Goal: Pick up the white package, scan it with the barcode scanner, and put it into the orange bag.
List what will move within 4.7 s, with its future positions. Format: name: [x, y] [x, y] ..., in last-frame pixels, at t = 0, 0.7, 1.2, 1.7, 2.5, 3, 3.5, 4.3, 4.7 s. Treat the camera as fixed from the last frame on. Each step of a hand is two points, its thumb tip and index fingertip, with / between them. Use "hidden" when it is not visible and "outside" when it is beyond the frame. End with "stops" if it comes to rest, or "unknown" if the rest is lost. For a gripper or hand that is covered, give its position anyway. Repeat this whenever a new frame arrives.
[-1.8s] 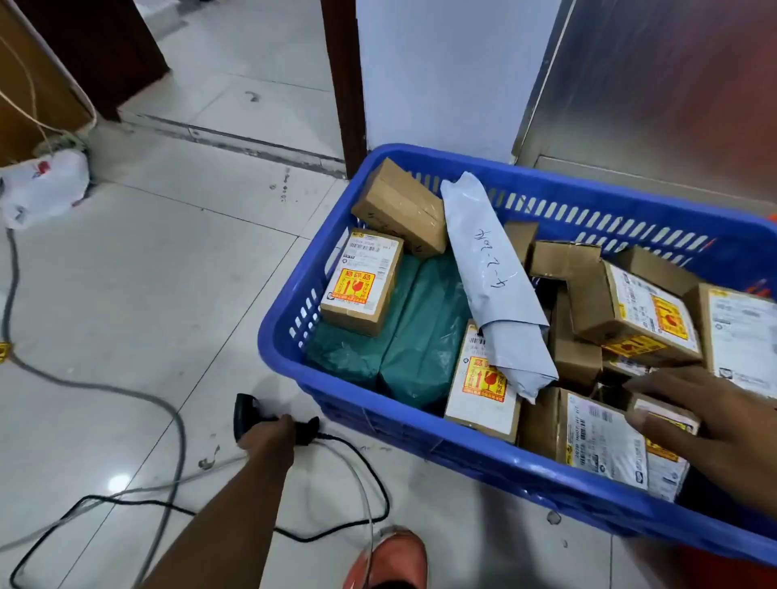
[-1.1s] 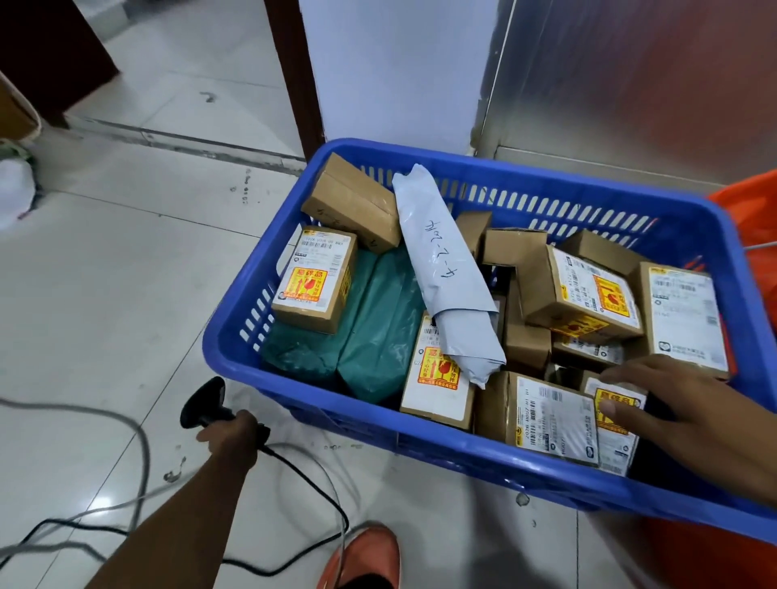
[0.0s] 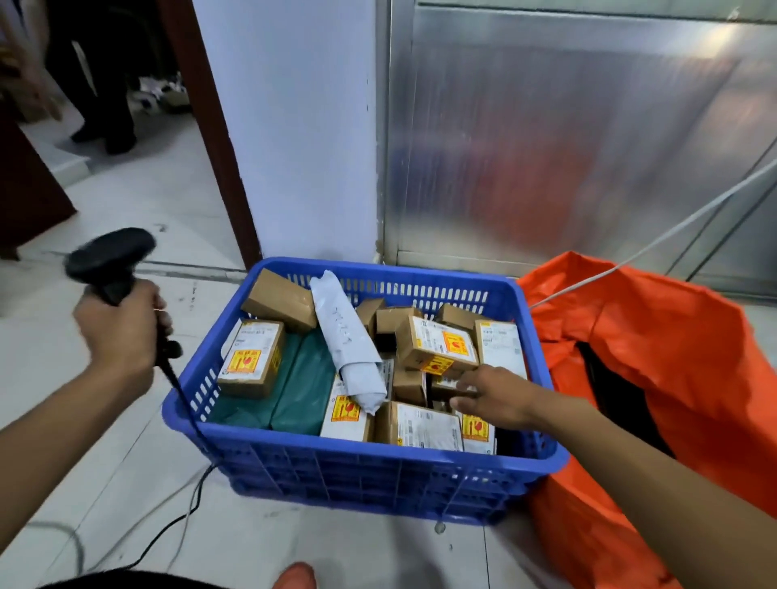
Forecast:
black barcode scanner: [114, 270] [344, 270] [341, 275] [327, 285] [322, 282] [323, 278] [328, 272] [381, 272] [395, 286]
white rolled package: [347, 340] [347, 340] [347, 340] [347, 340] [353, 341] [371, 337] [394, 333] [474, 311] [473, 318]
left hand: [152, 289]/[148, 293] [363, 289]/[368, 296] [356, 294]/[358, 300] [338, 304]/[340, 313] [333, 301]/[335, 308] [334, 299]/[335, 306] [339, 295]/[343, 301] [388, 298]/[387, 302] [403, 306]/[396, 304]
right hand: [449, 398]/[456, 393] [422, 409]/[436, 411] [409, 413]/[403, 391] [393, 416]/[384, 386] [347, 395]/[354, 376] [381, 387]/[410, 356] [417, 356]/[432, 347] [511, 326]/[505, 335] [519, 321]/[519, 324]

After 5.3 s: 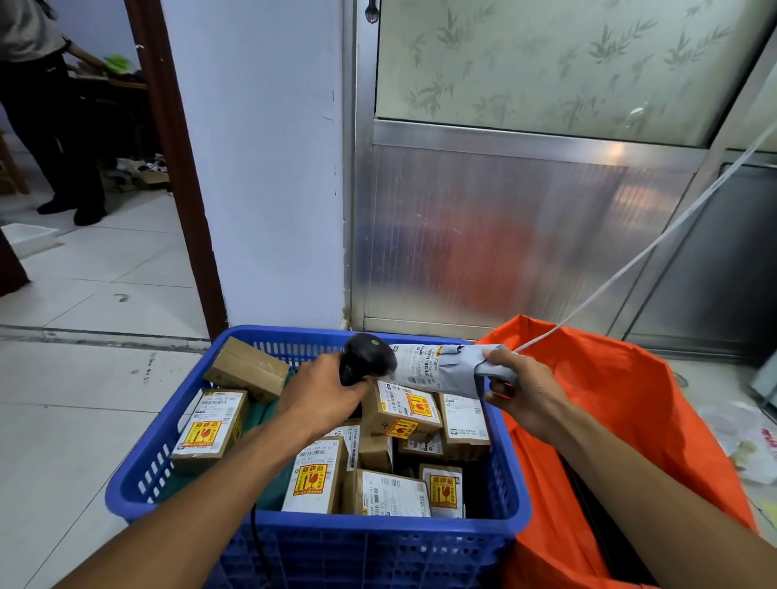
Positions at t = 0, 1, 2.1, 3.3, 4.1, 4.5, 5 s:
black barcode scanner: [363, 361] [366, 362] [405, 398] [398, 380] [403, 389] [403, 391] [379, 392]
white rolled package: [439, 369] [464, 429] [465, 438] [538, 383] [605, 444] [571, 445] [538, 472]
left hand: [367, 379]/[360, 376] [369, 384]/[362, 376] [404, 422]/[409, 398] [400, 404]/[397, 397] [401, 414]/[398, 402] [405, 413]/[402, 389] [383, 412]/[380, 406]
right hand: [480, 358]/[486, 356] [521, 363]/[526, 366] [520, 373]/[527, 377] [624, 381]/[621, 381] [659, 436]/[655, 435] [597, 472]/[596, 474] [564, 489]/[555, 496]

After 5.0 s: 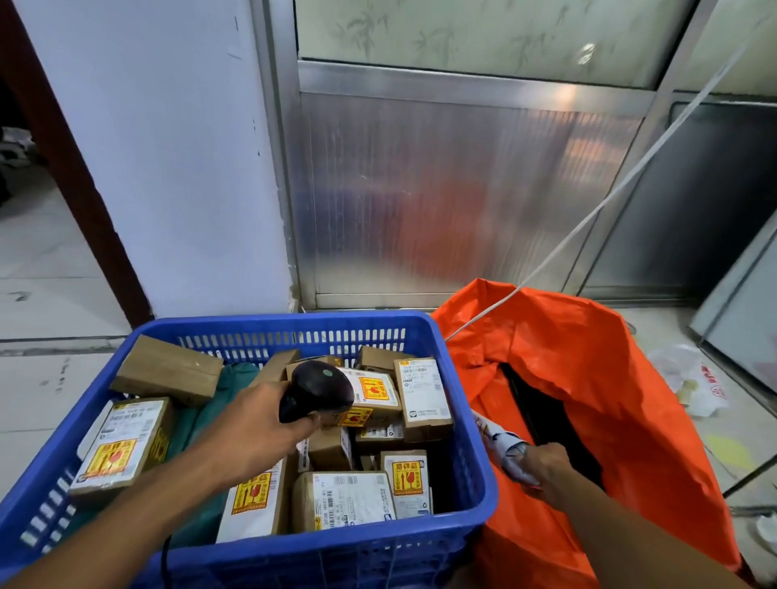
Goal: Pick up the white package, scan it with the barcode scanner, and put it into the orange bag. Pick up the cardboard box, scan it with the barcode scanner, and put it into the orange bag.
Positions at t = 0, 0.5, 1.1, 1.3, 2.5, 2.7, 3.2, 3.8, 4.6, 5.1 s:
black barcode scanner: [314, 391] [291, 389] [257, 368] [253, 369] [280, 385] [278, 385] [273, 406] [323, 409] [344, 398] [325, 379]
cardboard box with yellow fragile sticker: [367, 396] [367, 396] [367, 396] [367, 396] [367, 396] [367, 396] [368, 501] [341, 513] [414, 422] [400, 410]
blue plastic crate: [255, 457] [255, 457] [255, 457] [259, 467] [263, 543] [256, 527] stops
left hand: [321, 414]/[317, 408] [295, 409]/[291, 409] [264, 391]/[254, 395] [259, 393]/[249, 397] [277, 417]/[265, 423] [277, 417]/[262, 426] [274, 435]/[254, 443] [321, 436]/[304, 440] [344, 425]/[333, 429] [327, 413]/[314, 430]
right hand: [529, 457]/[521, 465] [494, 466]/[498, 470] [444, 430]/[461, 413] [462, 453]/[473, 427] [480, 561]/[482, 545] [421, 482]/[430, 476] [363, 537]/[367, 456] [363, 575]/[355, 460] [419, 463]/[428, 384] [412, 455]/[428, 382]

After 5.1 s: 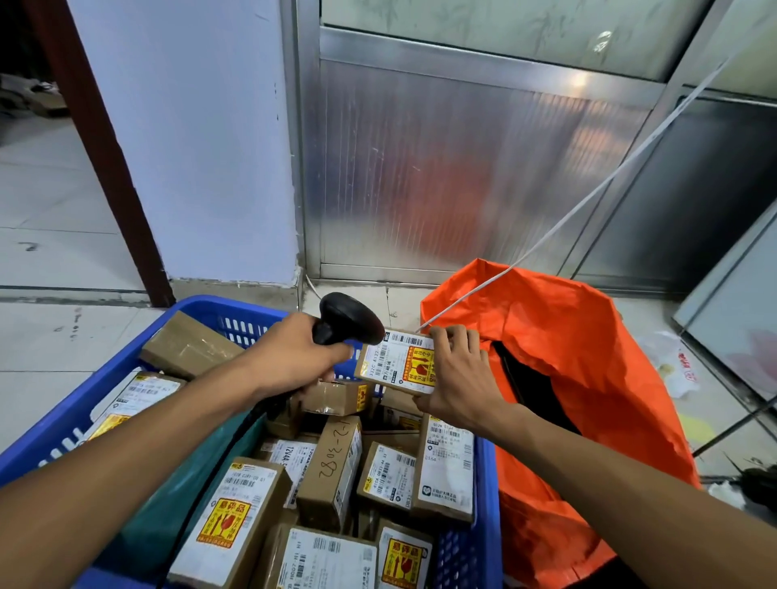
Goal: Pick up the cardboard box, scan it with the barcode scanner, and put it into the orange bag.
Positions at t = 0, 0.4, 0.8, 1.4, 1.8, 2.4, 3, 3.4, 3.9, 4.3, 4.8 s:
black barcode scanner: [346, 321] [347, 312] [362, 318] [359, 318] [356, 317] [360, 321] [357, 323] [359, 327] [360, 326] [353, 320] [329, 311]
cardboard box with yellow fragile sticker: [403, 363] [398, 353] [401, 356] [406, 350] [435, 333] [540, 356] [519, 415] [508, 428] [507, 451] stops
left hand: [346, 350]/[335, 362] [363, 337]/[358, 352] [374, 344]/[371, 362] [371, 345]/[368, 359] [368, 343]/[363, 357] [372, 348]/[363, 368] [372, 346]/[360, 365] [373, 350]/[365, 365] [372, 350]/[362, 367] [365, 344]/[359, 362] [342, 335]/[335, 354]
right hand: [414, 397]/[431, 337] [407, 388]/[425, 328] [411, 389]/[424, 331] [411, 385]/[431, 325] [438, 369]/[466, 316] [531, 383]/[578, 353] [503, 426]/[552, 429] [497, 421]/[536, 440] [493, 378]/[482, 406] [466, 411]/[481, 395] [398, 428]/[416, 408]

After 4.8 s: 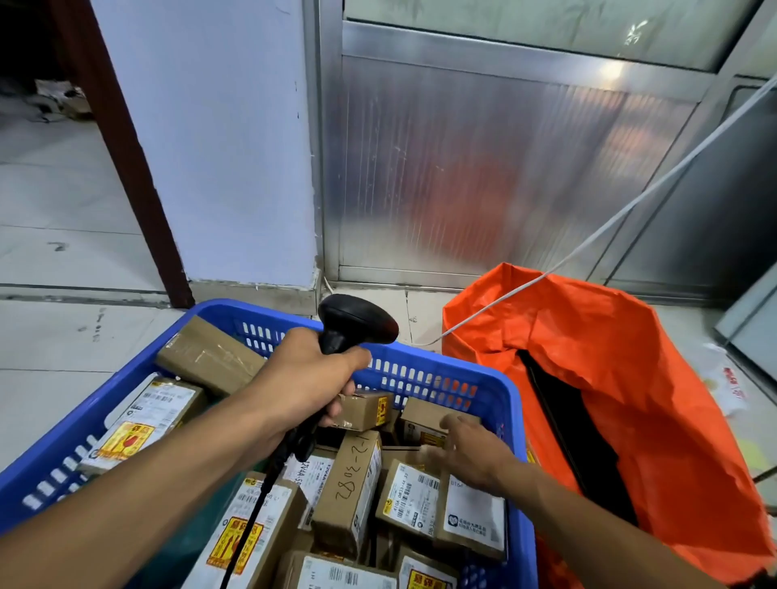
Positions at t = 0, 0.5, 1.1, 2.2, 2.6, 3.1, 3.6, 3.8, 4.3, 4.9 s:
black barcode scanner: [352, 324] [333, 318] [347, 323] [354, 317] [387, 331] [411, 357] [420, 361] stops
cardboard box with large white label: [474, 504] [465, 531] [443, 534] [411, 363] [437, 358] [480, 426] [483, 438] [486, 440] [515, 395] [613, 390]
left hand: [365, 351]/[357, 372] [349, 345]/[342, 366] [362, 350]/[354, 369] [364, 347]/[354, 365] [395, 363]/[380, 375] [412, 387]/[398, 401] [421, 396]/[404, 418] [425, 393]/[406, 419] [417, 393]/[402, 412] [418, 398]/[404, 412]
right hand: [422, 447]/[441, 425] [420, 519]/[448, 462] [412, 516]/[433, 498] [435, 345]/[428, 354] [444, 305]/[441, 324] [464, 356]/[463, 370] [468, 357]/[465, 373] [467, 355]/[466, 372] [505, 345]/[508, 358] [601, 362]/[600, 364]

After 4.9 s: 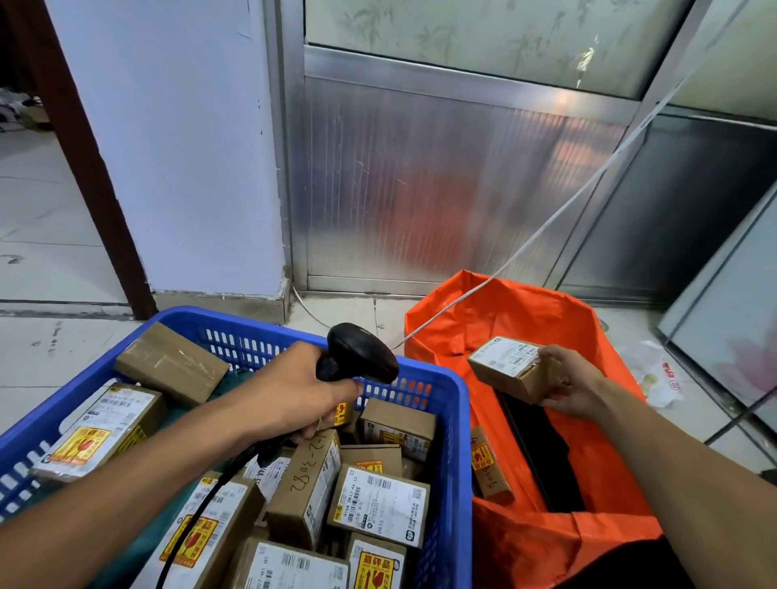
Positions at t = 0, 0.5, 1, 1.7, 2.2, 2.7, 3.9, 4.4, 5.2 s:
black barcode scanner: [356, 356] [354, 359] [355, 363] [359, 366] [356, 364] [348, 361] [345, 357] [343, 358] [338, 348]
cardboard box with large white label: [514, 369] [533, 411] [539, 421] [516, 422] [477, 457] stops
small cardboard box with white label: [379, 505] [379, 505] [379, 505] [379, 505] [379, 505] [379, 505] [370, 507] [372, 481] [392, 393]
left hand: [357, 387]/[342, 399] [356, 390]/[339, 408] [360, 393]/[343, 408] [363, 393]/[345, 409] [360, 391]/[341, 410] [351, 390]/[329, 409] [345, 387]/[327, 406] [347, 385]/[329, 402] [338, 378]/[326, 393]
right hand: [534, 355]/[536, 358] [545, 404]/[547, 409] [544, 427]/[560, 434] [523, 434]/[551, 435] [506, 401]/[505, 409] [442, 357]/[443, 363] [379, 517]/[390, 486] [373, 475]/[392, 450] [397, 380]/[413, 392]

